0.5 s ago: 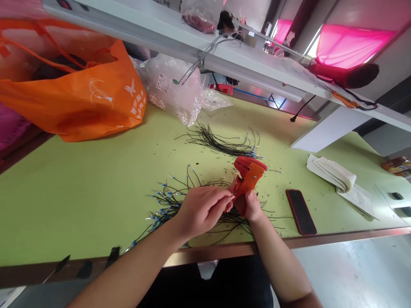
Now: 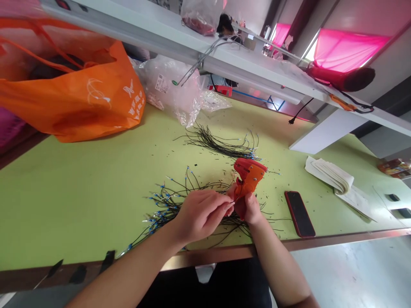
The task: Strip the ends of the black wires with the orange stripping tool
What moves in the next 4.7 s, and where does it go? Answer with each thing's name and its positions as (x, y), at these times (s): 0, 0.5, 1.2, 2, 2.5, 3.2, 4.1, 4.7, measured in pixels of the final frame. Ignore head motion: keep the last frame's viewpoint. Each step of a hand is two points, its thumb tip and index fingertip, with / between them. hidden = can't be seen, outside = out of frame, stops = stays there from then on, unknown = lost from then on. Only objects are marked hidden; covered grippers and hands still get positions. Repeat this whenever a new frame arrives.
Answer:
orange wire stripping tool: (248, 181) (250, 179) (275, 183) (268, 196) (247, 179) (234, 180) stops
single black wire: (232, 203) (232, 202) (235, 200) (230, 198) (228, 189) (222, 185) stops
left hand: (227, 204)/(233, 207) (227, 201)/(233, 206) (228, 201)/(233, 202) (229, 199)/(229, 204) (222, 191)/(226, 190) (217, 187)/(219, 188) (215, 188)/(216, 194) (214, 188)/(213, 196)
right hand: (250, 194)/(231, 201) (250, 192)/(235, 202) (272, 197)/(253, 197) (258, 211)/(239, 204) (246, 191)/(231, 191) (235, 190)/(222, 197) (236, 193)/(224, 191) (242, 192)/(223, 193)

